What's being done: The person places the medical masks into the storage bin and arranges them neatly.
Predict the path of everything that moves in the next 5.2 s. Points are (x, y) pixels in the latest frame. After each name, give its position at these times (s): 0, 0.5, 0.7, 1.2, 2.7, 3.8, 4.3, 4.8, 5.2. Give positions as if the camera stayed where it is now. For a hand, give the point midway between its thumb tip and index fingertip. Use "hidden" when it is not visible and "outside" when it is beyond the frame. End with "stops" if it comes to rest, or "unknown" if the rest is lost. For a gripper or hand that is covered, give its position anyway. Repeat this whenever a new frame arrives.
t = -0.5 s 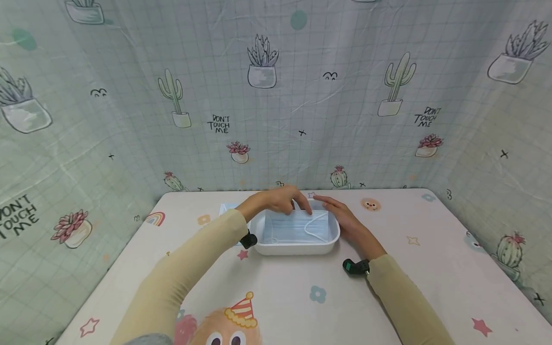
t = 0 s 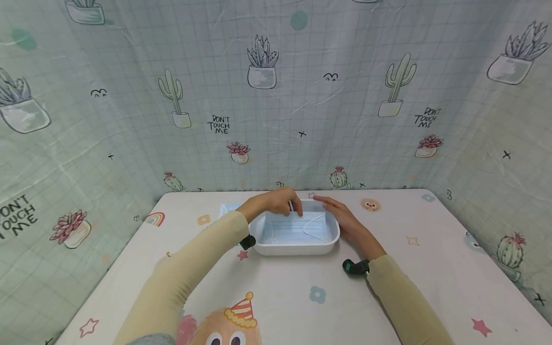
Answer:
light blue medical mask: (228, 209) (228, 209) (228, 209) (228, 209) (228, 209) (228, 209) (228, 209) (220, 218) (219, 217)
left hand: (293, 215) (289, 215) (290, 216) (290, 215) (223, 194) (212, 216) stops

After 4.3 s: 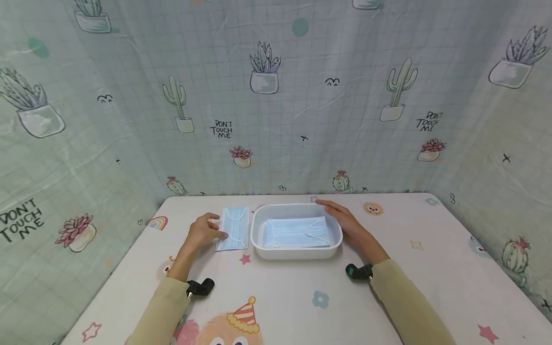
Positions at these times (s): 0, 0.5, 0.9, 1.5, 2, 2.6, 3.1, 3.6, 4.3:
light blue medical mask: (233, 229) (230, 228) (229, 226) (229, 227) (223, 228) (220, 225) (216, 214) (216, 209) (219, 209)
left hand: (219, 227) (217, 228) (216, 225) (221, 225) (217, 226) (214, 221) (213, 212) (213, 207) (218, 205)

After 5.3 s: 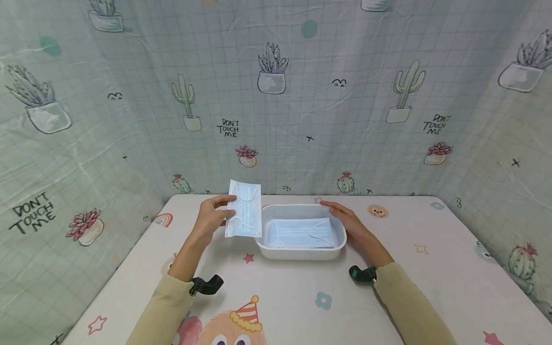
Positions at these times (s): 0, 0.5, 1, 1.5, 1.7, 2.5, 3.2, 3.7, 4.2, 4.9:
light blue medical mask: (244, 209) (248, 210) (254, 213) (261, 215) (265, 214) (278, 211) (288, 209) (297, 213) (300, 216) (302, 225)
left hand: (232, 205) (237, 206) (243, 207) (251, 210) (254, 208) (269, 204) (282, 200) (292, 202) (296, 205) (301, 215)

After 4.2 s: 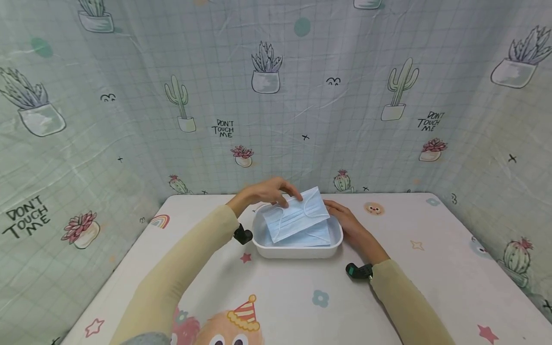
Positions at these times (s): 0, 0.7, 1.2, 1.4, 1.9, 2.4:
light blue medical mask: (296, 216) (298, 224) (297, 228) stops
left hand: (292, 204) (297, 214) (298, 217) stops

